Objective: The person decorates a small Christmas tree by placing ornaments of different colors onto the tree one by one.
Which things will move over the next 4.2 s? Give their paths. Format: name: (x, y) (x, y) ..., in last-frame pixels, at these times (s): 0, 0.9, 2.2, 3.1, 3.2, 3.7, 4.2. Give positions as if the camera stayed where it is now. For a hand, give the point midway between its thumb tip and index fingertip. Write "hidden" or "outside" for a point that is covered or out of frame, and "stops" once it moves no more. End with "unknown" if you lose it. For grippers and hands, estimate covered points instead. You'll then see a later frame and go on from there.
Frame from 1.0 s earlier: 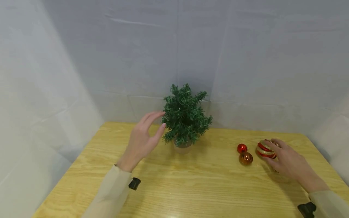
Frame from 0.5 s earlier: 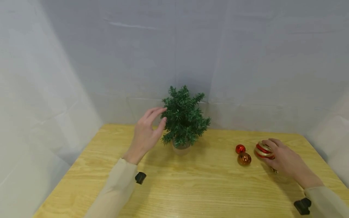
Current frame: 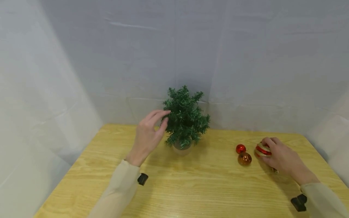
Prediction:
large red and gold striped ornament: (264, 151) (263, 154) (246, 152) (236, 154) (235, 154) (230, 156) (227, 158)
left hand: (165, 115) (166, 117) (166, 117) (185, 141) (187, 143) (195, 156) (201, 159)
right hand: (253, 150) (253, 154) (240, 154) (229, 156) (229, 156) (225, 158) (222, 161)

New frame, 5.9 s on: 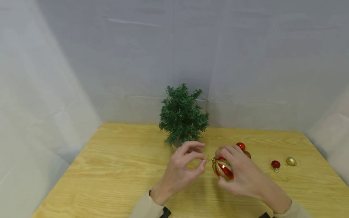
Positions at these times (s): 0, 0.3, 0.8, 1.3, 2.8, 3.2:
large red and gold striped ornament: (225, 167) (225, 165) (227, 162) (228, 160) (201, 157) (197, 146)
left hand: (200, 160) (199, 162) (199, 163) (200, 162) (190, 140) (186, 128)
right hand: (212, 165) (207, 165) (205, 161) (208, 161) (200, 142) (198, 130)

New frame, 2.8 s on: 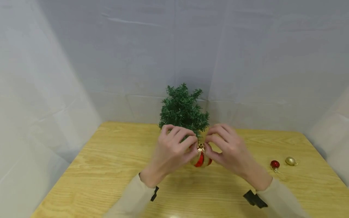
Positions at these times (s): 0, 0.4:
large red and gold striped ornament: (201, 156) (197, 146)
left hand: (190, 140) (186, 128)
right hand: (200, 142) (198, 130)

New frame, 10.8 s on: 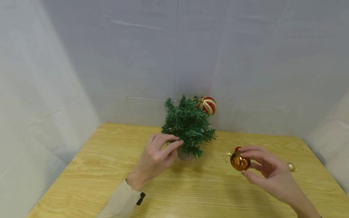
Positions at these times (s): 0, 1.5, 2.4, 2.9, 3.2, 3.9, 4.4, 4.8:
shiny copper ball ornament: (240, 161) (223, 171) (234, 178) (231, 178) (230, 177) (210, 173) (213, 168) (205, 157)
left hand: (175, 143) (201, 166) (200, 169) (202, 170) (201, 168) (198, 162) (197, 155) (191, 144)
right hand: (237, 163) (220, 171) (216, 174) (210, 175) (210, 172) (209, 165) (208, 159) (203, 148)

